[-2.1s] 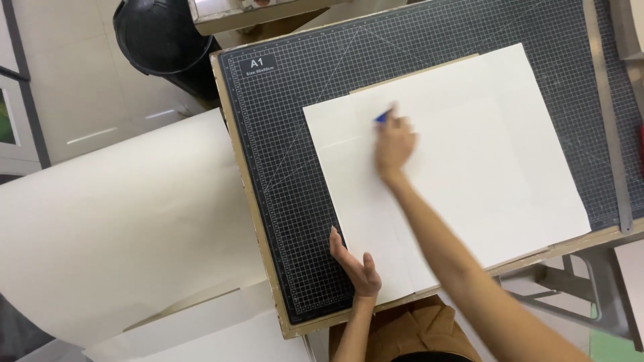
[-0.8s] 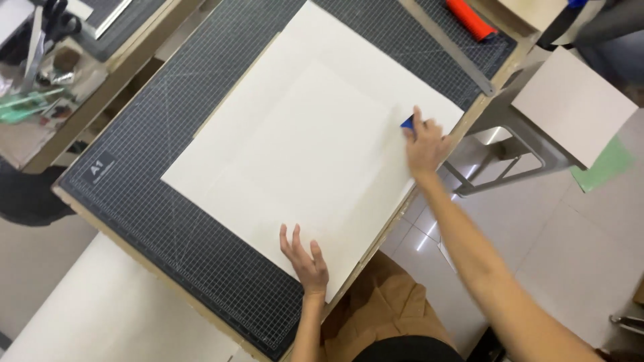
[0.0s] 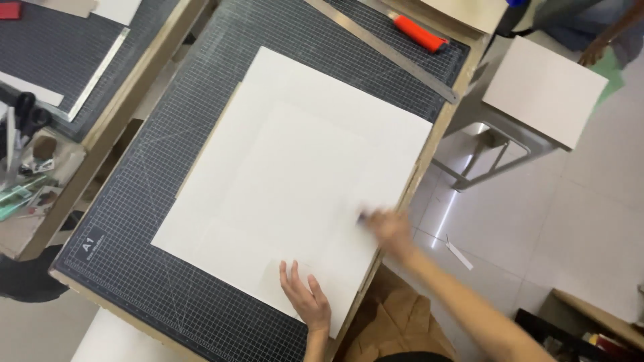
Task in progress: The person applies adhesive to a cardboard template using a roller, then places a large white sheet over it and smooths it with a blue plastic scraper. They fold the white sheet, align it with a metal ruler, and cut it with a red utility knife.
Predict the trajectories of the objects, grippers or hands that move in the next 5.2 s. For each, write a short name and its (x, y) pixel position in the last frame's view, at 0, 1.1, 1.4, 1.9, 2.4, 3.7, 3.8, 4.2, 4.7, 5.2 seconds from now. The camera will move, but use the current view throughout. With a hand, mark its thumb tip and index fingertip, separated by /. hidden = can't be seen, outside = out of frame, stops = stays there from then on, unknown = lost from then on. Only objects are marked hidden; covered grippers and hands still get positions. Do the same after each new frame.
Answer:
blue plastic scraper: (363, 218) (281, 100) (228, 194) (216, 207) (174, 174) (370, 138) (367, 136) (318, 114) (301, 88) (321, 122)
cardboard template covered with white paper: (292, 186) (292, 186) (292, 186) (292, 186) (292, 186) (297, 170) (296, 168) (294, 173) (283, 142) (283, 142)
left hand: (307, 275)/(294, 261) (307, 270)/(303, 258) (307, 271)/(304, 260) (312, 274)/(309, 263) (328, 289)/(320, 277) (367, 103)/(370, 93) (368, 103)/(370, 93) (370, 104)/(371, 96) (301, 74)/(294, 52) (322, 129)/(296, 123)
right hand: (369, 212)/(365, 202) (282, 113)/(276, 93) (238, 187)/(226, 181) (227, 194)/(210, 191) (193, 171)/(175, 162) (379, 144)/(371, 129) (377, 142)/(368, 127) (333, 131)/(322, 109) (314, 95)/(299, 83) (330, 122)/(320, 120)

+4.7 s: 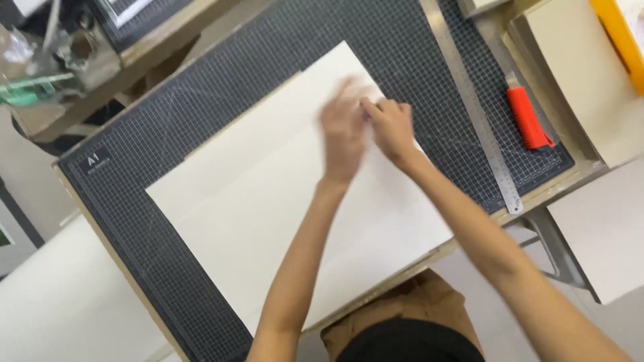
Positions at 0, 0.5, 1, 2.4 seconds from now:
blue plastic scraper: (364, 111) (364, 157) (345, 131) hidden
cardboard template covered with white paper: (300, 196) (300, 196) (300, 196) (300, 249)
left hand: (365, 120)/(370, 96) (359, 170)/(337, 149) (358, 176)/(335, 157) outside
right hand: (373, 125)/(365, 104) (373, 163)/(364, 155) (354, 133)/(342, 126) (389, 238)/(376, 200)

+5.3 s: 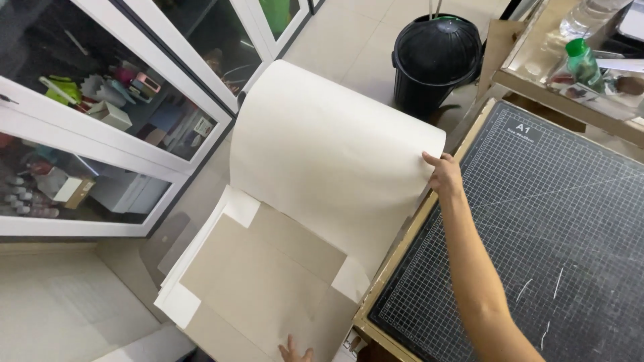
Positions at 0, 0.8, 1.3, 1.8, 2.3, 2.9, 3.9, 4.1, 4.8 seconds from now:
large white paper sheet: (337, 161) (312, 139) (329, 157) (297, 195) (287, 209) (275, 234) (268, 241) (267, 229) outside
large white paper sheet: hidden hidden hidden hidden hidden hidden (310, 326) (287, 306) hidden
left hand: (319, 346)/(289, 325) (305, 315)/(297, 311) (251, 275)/(245, 273) (305, 324)/(287, 319) (302, 312)/(306, 317) (304, 318)/(306, 322) (306, 330)/(284, 318) (308, 335)/(298, 316) outside
right hand: (419, 153)/(430, 152) (388, 86)/(407, 72) (414, 176)/(435, 163) (395, 178)/(421, 156) (309, 343)/(296, 302) (311, 342)/(296, 326) (313, 339)/(303, 330) (316, 306)/(311, 308) outside

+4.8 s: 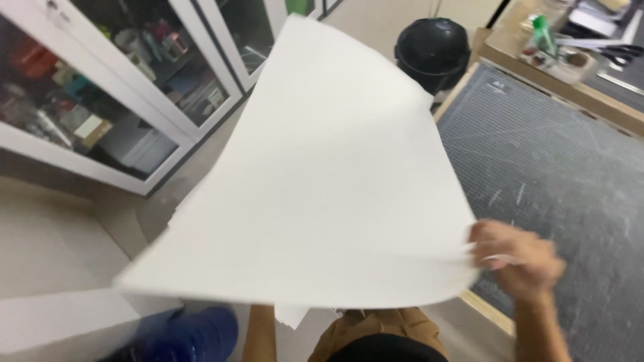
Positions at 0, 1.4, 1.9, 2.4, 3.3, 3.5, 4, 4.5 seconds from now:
large white paper sheet: (322, 186) (611, 267) (638, 270) (532, 215) (565, 253) (556, 249) (577, 249) (586, 249)
left hand: (241, 242)/(250, 230) (527, 302)/(542, 289) (442, 188)/(413, 179) unknown
right hand: (514, 259)/(484, 266) outside outside outside (636, 296)/(638, 296) (639, 295)/(639, 299) outside outside

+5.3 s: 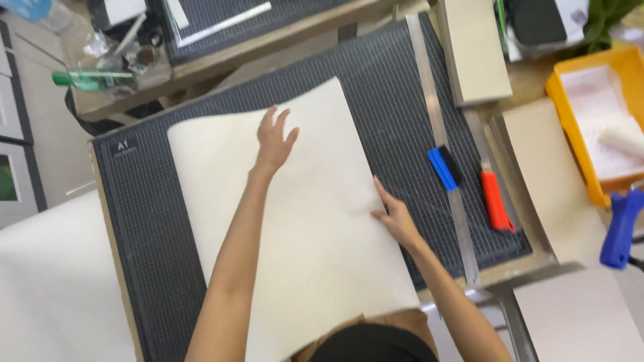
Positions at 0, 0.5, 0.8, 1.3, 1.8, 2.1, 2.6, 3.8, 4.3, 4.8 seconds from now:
large white paper sheet: (292, 226) (288, 198) (283, 192) (280, 196) (280, 199) (283, 199) (283, 201) (282, 209) (313, 180) (320, 188)
left hand: (295, 128)/(288, 110) (320, 88)/(327, 82) (315, 87)/(322, 73) (318, 83)/(321, 75) (319, 85)/(322, 75) (320, 84)/(321, 73) (319, 87)/(322, 75) (313, 82)/(313, 73) (352, 123)/(348, 97) (379, 172)/(374, 153)
right hand: (373, 213)/(374, 176) (360, 171)/(367, 150) (344, 131)/(347, 111) (345, 126)/(343, 130) (343, 125)/(342, 127) (345, 127)/(344, 130) (346, 126)/(345, 128) (364, 195)/(371, 177) (390, 163)/(395, 146) (398, 163)/(404, 149)

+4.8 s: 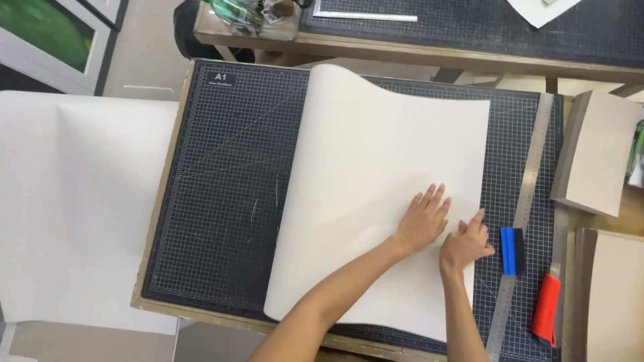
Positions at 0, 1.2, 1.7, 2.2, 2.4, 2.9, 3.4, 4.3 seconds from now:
large white paper sheet: (377, 206) (375, 211) (381, 205) (370, 206) (371, 211) (360, 237) (343, 239) (325, 208)
left hand: (446, 221)/(451, 201) (320, 158)/(319, 132) (327, 98)/(330, 72) (308, 234)/(319, 205) (301, 291)/(314, 260) (393, 309)/(382, 268) (421, 320)/(417, 256) (97, 194)/(89, 173)
right hand: (465, 222)/(479, 212) (456, 230)/(475, 219) (459, 231)/(476, 218) (455, 228)/(472, 217) (456, 227)/(473, 218) (454, 248)/(439, 235) (418, 287)/(423, 256) (512, 272)/(528, 261)

